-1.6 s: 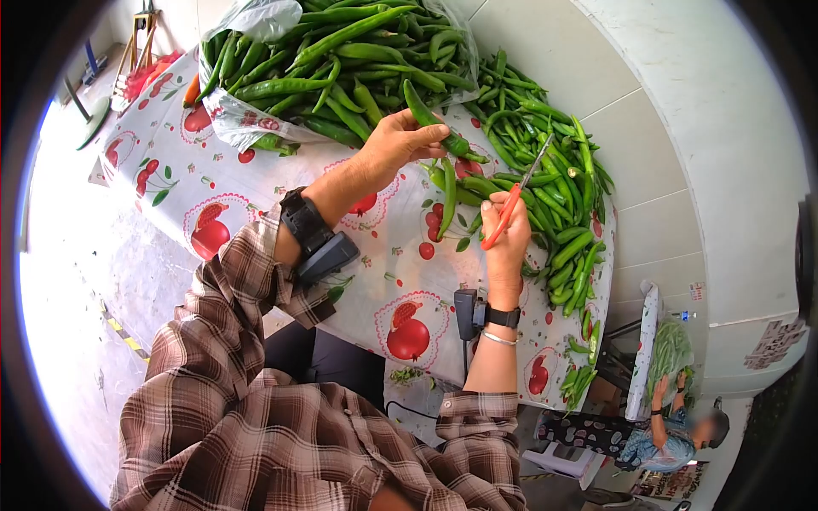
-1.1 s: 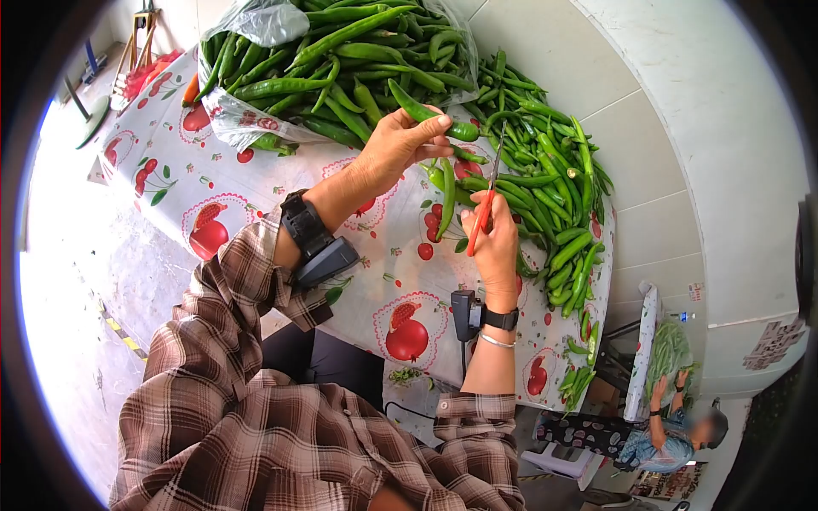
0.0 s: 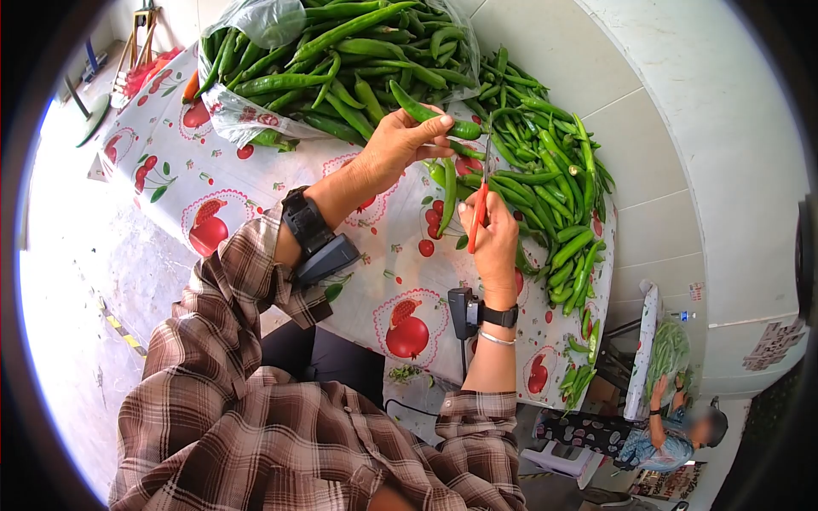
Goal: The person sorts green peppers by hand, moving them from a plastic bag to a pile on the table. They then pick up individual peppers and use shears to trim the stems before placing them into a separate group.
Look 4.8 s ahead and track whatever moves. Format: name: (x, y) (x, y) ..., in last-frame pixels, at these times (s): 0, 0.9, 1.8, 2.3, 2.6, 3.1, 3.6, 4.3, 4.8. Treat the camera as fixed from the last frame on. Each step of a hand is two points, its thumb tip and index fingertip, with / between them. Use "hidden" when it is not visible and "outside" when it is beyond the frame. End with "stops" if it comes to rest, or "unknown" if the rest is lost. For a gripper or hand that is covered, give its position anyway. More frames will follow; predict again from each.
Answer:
orange-handled shears: (483, 189) (514, 188) (514, 187) (516, 186) (517, 187) (516, 188) (491, 191) (473, 193) (484, 192)
dark green pepper: (432, 118) (447, 172) hidden hidden hidden hidden hidden hidden hidden
bunch of large green peppers: hidden (478, 187) (453, 170) (448, 144) (453, 141) (434, 142) (425, 127) (423, 129) (431, 141)
slender curved green pepper: (450, 195) (425, 210) hidden hidden (432, 176) (441, 185) stops
left hand: (446, 117)/(447, 118) (437, 186)/(447, 162) (423, 168)/(439, 153) (426, 148)/(437, 128) (442, 154)/(440, 143) (459, 147)/(456, 149) (456, 122)/(445, 126) (455, 121)/(446, 125) (461, 133)/(454, 150)
right hand: (463, 209)/(473, 209) (484, 197)/(486, 205) (484, 197)/(486, 205) (485, 197)/(488, 205) (485, 198)/(487, 204) (479, 204)/(487, 192) (462, 213)/(474, 192) (452, 215)/(467, 201) (461, 208)/(473, 199)

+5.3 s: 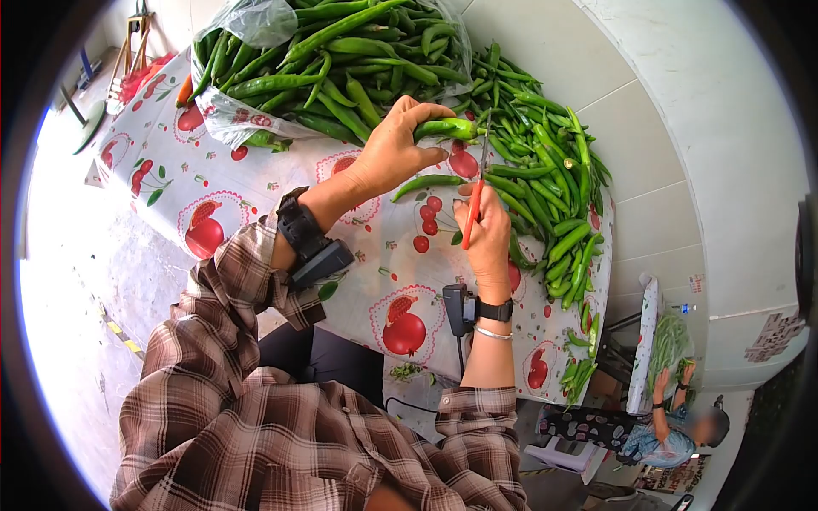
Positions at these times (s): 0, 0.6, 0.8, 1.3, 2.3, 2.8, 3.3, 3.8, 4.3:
orange-handled shears: (478, 187) (493, 185) (504, 190) (522, 200) (517, 326) stops
bunch of large green peppers: (435, 129) (428, 125) (425, 137) (424, 155) (417, 161) (417, 159) (417, 160) (418, 162) (421, 170)
handful of light green peppers: hidden hidden hidden (570, 243) (570, 243) (570, 243) (579, 266) (581, 281) (573, 261)
left hand: (442, 151)/(449, 117) (445, 131)/(434, 115) (445, 125)/(440, 126) (439, 138)/(441, 143) (437, 140)/(435, 147) (436, 142)/(434, 146) (436, 141)/(433, 146) (438, 143)/(435, 147) (441, 149)/(440, 156)
right hand: (460, 203)/(468, 197) (468, 201)/(473, 198) (469, 200)/(476, 191) (490, 211)/(499, 219) (570, 306)/(581, 298) (567, 269)/(587, 259) (566, 280)/(577, 264) (571, 280)/(578, 268) (558, 265)/(570, 247)

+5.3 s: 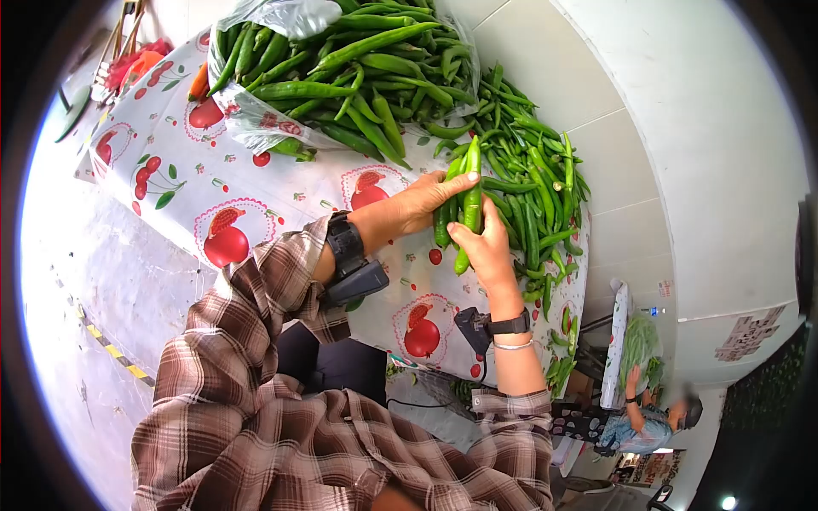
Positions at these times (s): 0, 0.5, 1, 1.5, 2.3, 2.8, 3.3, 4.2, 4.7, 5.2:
bunch of large green peppers: (454, 194) (451, 196) (451, 200) (460, 197) (462, 199) (454, 178) outside hidden hidden hidden
handful of light green peppers: (470, 207) (462, 219) (474, 220) (476, 210) (475, 213) (470, 193) (455, 2) hidden hidden hidden
left hand: (475, 173)/(475, 182) (479, 183)/(469, 181) (478, 180)/(475, 181) (490, 212)/(473, 172) (485, 227)/(480, 168) (478, 205)/(474, 151) (432, 9)/outside (450, 20)/outside (492, 193)/(484, 210) (475, 193)/(469, 208)
right hand: (453, 222)/(468, 190) (453, 228)/(463, 196) (489, 202)/(484, 180) (500, 184)/(478, 175) (517, 184)/(485, 163) (520, 192)/(484, 173) (514, 195)/(485, 187) (511, 195)/(492, 191) (569, 273)/(563, 266) (537, 307)/(541, 298)

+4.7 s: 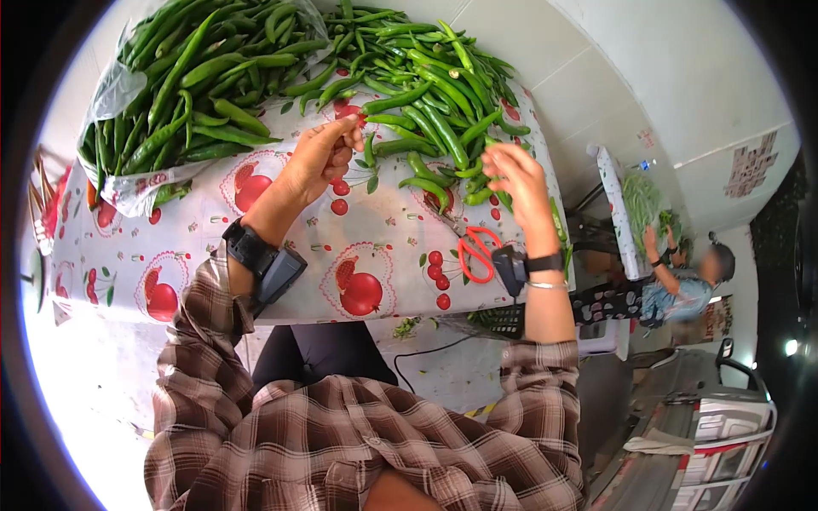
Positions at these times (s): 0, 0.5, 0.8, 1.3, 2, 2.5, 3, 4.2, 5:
bunch of small green peppers: (483, 194) (483, 194) (483, 194) (478, 191) (479, 193) (486, 194) (368, 151) (355, 157) (352, 159)
short curled green pepper: (429, 188) (429, 188) (429, 188) (429, 188) (429, 188) (429, 188) hidden (432, 167) (381, 160)
left hand: (351, 117)/(352, 137) (339, 126)/(340, 144) (342, 129)/(343, 145) (344, 134)/(346, 147) (347, 136)/(348, 148) (348, 139)/(351, 150) (372, 151)/(384, 141) (356, 146)/(368, 153) (353, 136)/(365, 140)
right hand: (496, 155)/(489, 150) (496, 205)/(497, 194) (494, 201)/(492, 166) (482, 207)/(480, 175) (476, 210)/(482, 192) (478, 207)/(485, 193) (357, 165)/(364, 144) (436, 182)/(439, 162) (386, 146)/(382, 150)

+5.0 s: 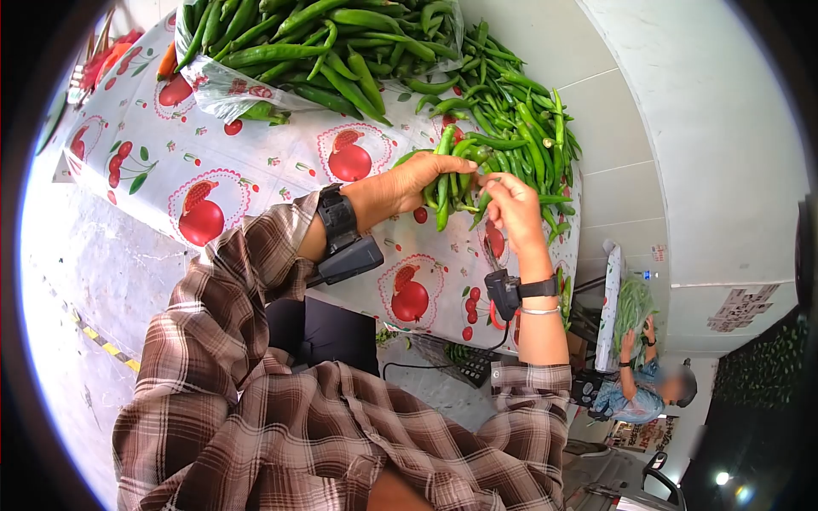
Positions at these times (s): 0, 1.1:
short curled green pepper: (478, 194) (477, 158)
right hand: (488, 185)/(481, 185) (544, 264)/(550, 255)

